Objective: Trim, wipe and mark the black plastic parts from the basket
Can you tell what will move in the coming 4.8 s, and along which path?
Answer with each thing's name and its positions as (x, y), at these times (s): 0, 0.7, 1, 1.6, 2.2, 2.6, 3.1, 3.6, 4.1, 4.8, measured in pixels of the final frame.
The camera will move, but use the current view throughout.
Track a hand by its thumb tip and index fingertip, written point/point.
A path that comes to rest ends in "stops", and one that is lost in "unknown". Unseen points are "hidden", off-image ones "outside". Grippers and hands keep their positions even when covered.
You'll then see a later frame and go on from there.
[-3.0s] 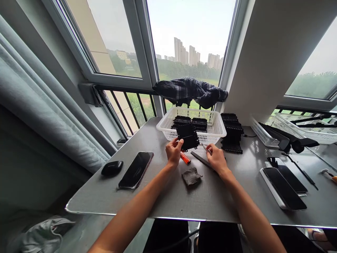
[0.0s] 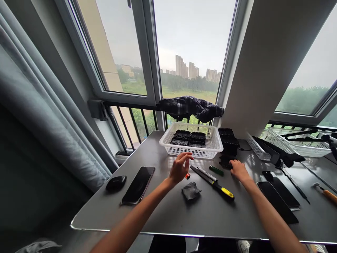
black plastic part: (226, 162) (203, 154) (201, 155) (194, 154) (195, 153) (201, 158) (204, 160) (207, 163) (210, 165) (206, 162)
green lighter: (216, 170) hidden hidden (214, 169) (205, 168) (199, 167) (195, 174) (198, 177) (201, 177) (205, 174)
left hand: (188, 159)/(193, 161) (194, 156)/(196, 159) (192, 159)/(194, 155) (187, 157)/(188, 153) (188, 157)/(186, 153) (192, 162)/(192, 157) (194, 163)/(194, 158) (197, 166)/(197, 162) (199, 170)/(199, 164) (195, 167)/(195, 160)
right hand: (234, 169)/(230, 165) (209, 165)/(204, 163) (206, 164)/(201, 162) (217, 172)/(217, 171) (203, 173)/(206, 176) (199, 167)/(197, 173) (195, 172)/(192, 174) (199, 170)/(197, 178) (202, 170)/(201, 177) (207, 166)/(207, 172)

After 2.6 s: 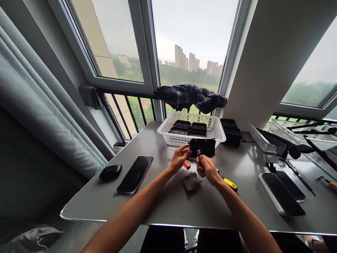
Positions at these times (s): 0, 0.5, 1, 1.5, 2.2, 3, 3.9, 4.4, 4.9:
black plastic part: (202, 148) (205, 149) (208, 153) (212, 155) (207, 152) (204, 150) (210, 152) (201, 142) (204, 150)
green lighter: (200, 156) (195, 163) (198, 167) (202, 167) (206, 164) (215, 159) (203, 165) (218, 156) (223, 154)
left hand: (193, 151)/(192, 146) (194, 153)/(194, 148) (197, 156)/(198, 152) (199, 160)/(200, 154) (195, 156)/(196, 150) (193, 152)/(193, 147) (198, 158)/(198, 151) (192, 150)/(190, 144) (197, 153)/(196, 154)
right hand: (200, 156)/(198, 163) (195, 161)/(192, 164) (200, 159)/(198, 167) (203, 159)/(202, 167) (208, 156)/(208, 162) (218, 151)/(217, 157) (205, 155)/(203, 164) (208, 151)/(212, 154) (213, 150)/(212, 150)

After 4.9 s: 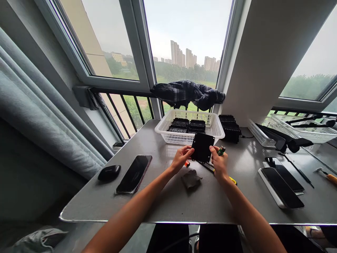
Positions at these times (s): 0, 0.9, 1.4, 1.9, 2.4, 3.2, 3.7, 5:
black plastic part: (202, 148) (198, 149) (202, 147) (205, 151) (206, 151) (201, 147) (194, 144) (198, 144)
green lighter: (221, 151) (211, 156) (203, 162) (204, 163) (207, 161) (205, 158) (209, 153) (215, 154)
left hand: (195, 150)/(194, 152) (194, 152)/(193, 148) (195, 155)/(195, 151) (194, 159)/(198, 153) (195, 159)/(198, 153) (195, 155)/(194, 150) (192, 149)/(181, 141) (190, 147)/(188, 143)
right hand: (211, 147)/(210, 148) (210, 150)/(207, 159) (204, 155)/(203, 163) (205, 155)/(205, 162) (208, 154)/(208, 160) (207, 150)/(205, 159) (197, 156)/(204, 156) (212, 149)/(212, 153)

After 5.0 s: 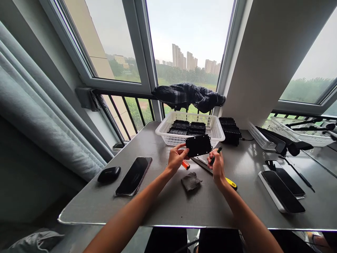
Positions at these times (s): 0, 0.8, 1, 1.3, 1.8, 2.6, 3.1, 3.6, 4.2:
black plastic part: (199, 145) (205, 149) (206, 151) (210, 155) (211, 155) (203, 151) (203, 151) (206, 152) (199, 147)
green lighter: (215, 156) (201, 163) (200, 165) (200, 166) (202, 164) (211, 160) (211, 160) (201, 164) (211, 154)
left hand: (191, 148)/(189, 144) (195, 153)/(194, 148) (197, 154)/(195, 151) (198, 156)/(198, 153) (199, 158)/(198, 155) (194, 152)/(192, 150) (193, 153)/(192, 150) (196, 155)/(196, 152) (192, 152)/(186, 144)
right hand: (213, 150)/(213, 155) (204, 152)/(200, 164) (203, 156)/(202, 166) (202, 158)/(202, 167) (204, 158)/(205, 165) (212, 153)/(213, 160) (213, 152)/(214, 159) (201, 156)/(201, 164) (203, 154)/(206, 157)

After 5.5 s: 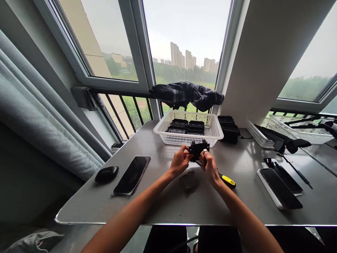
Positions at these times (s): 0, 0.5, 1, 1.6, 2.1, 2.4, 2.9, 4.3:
black plastic part: (199, 149) (202, 152) (202, 152) (192, 144) (194, 149) (199, 146) (203, 144) (207, 149)
green lighter: (205, 156) (204, 163) (206, 161) (211, 160) (209, 159) (221, 150) (223, 150) (202, 165)
left hand: (193, 155)/(189, 153) (193, 158)/(192, 157) (193, 158)/(192, 157) (189, 149)/(184, 148) (189, 150)/(185, 145) (181, 143)/(188, 141) (194, 152)/(192, 145) (196, 157)/(194, 150)
right hand: (204, 153)/(204, 160) (204, 156)/(204, 163) (208, 154)/(208, 160) (211, 147)/(210, 156) (206, 150)/(207, 150) (210, 149)/(217, 152) (210, 149)/(220, 150) (202, 157)/(203, 164)

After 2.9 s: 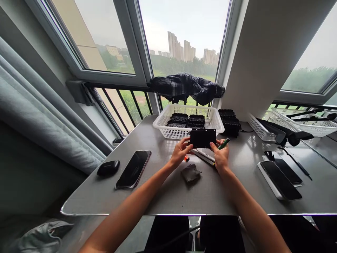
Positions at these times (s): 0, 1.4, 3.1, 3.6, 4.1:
black plastic part: (203, 138) (207, 143) (199, 136) (199, 141) (192, 135)
green lighter: (224, 143) (202, 158) (212, 150) (217, 144) (208, 151)
left hand: (194, 145)/(192, 139) (196, 151)/(195, 144) (191, 145)/(188, 139) (192, 145)/(189, 144) (187, 142)/(181, 141)
right hand: (211, 143)/(220, 144) (202, 151)/(204, 158) (209, 142)/(210, 148) (211, 140)/(211, 145) (210, 151)/(209, 153)

